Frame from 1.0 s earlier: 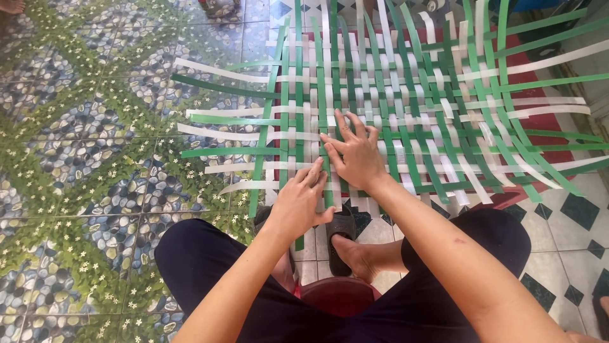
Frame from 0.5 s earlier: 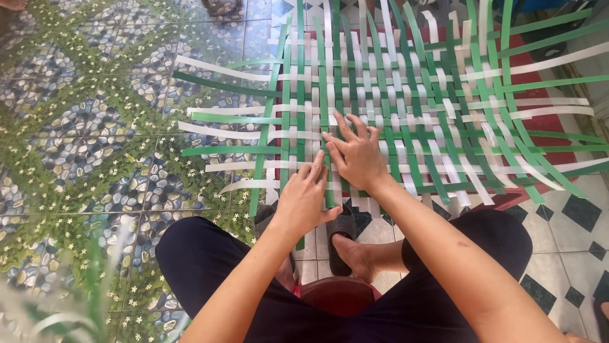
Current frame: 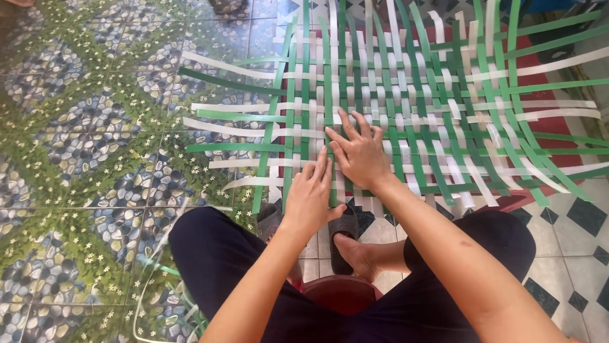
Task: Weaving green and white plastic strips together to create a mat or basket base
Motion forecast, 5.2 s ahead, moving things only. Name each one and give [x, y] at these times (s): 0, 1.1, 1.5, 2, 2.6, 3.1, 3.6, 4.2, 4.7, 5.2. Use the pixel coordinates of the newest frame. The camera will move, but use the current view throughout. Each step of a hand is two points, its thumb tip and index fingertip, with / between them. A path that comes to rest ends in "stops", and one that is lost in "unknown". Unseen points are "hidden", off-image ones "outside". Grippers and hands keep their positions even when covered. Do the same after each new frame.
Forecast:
left hand: [344, 209]/[329, 160] [344, 203]/[330, 159] [348, 195]/[327, 161] [328, 166]/[328, 147] [324, 166]/[328, 148] [319, 166]/[327, 148] [319, 168]/[329, 146] [314, 168]/[329, 143] [388, 170]/[380, 147] [402, 189]/[408, 181]
right hand: [333, 143]/[327, 132] [332, 145]/[324, 135] [380, 116]/[374, 103] [394, 152]/[415, 123] [393, 152]/[414, 122] [394, 152]/[415, 123] [395, 150]/[416, 120] [473, 132]/[501, 112] [478, 195]/[464, 163] [474, 191]/[464, 167]

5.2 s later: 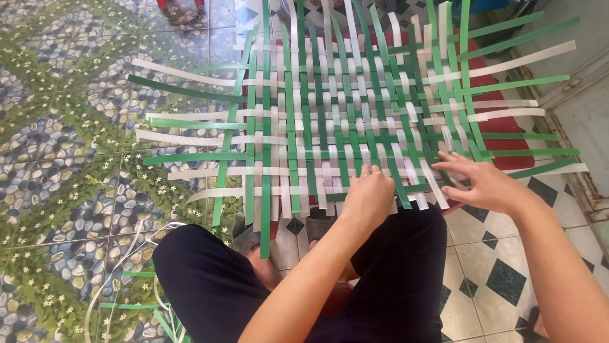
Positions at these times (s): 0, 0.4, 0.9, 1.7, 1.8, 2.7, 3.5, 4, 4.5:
left hand: [374, 195]/[380, 187] [351, 193]/[356, 189] [338, 192]/[342, 196] [345, 189]/[348, 188] [345, 188]/[347, 187] [344, 187]/[347, 185] [345, 188]/[348, 184] [345, 188]/[348, 185] [254, 196]/[274, 194]
right hand: [442, 192]/[430, 169] [443, 193]/[444, 191] [439, 192]/[445, 191] [439, 191]/[441, 180] stops

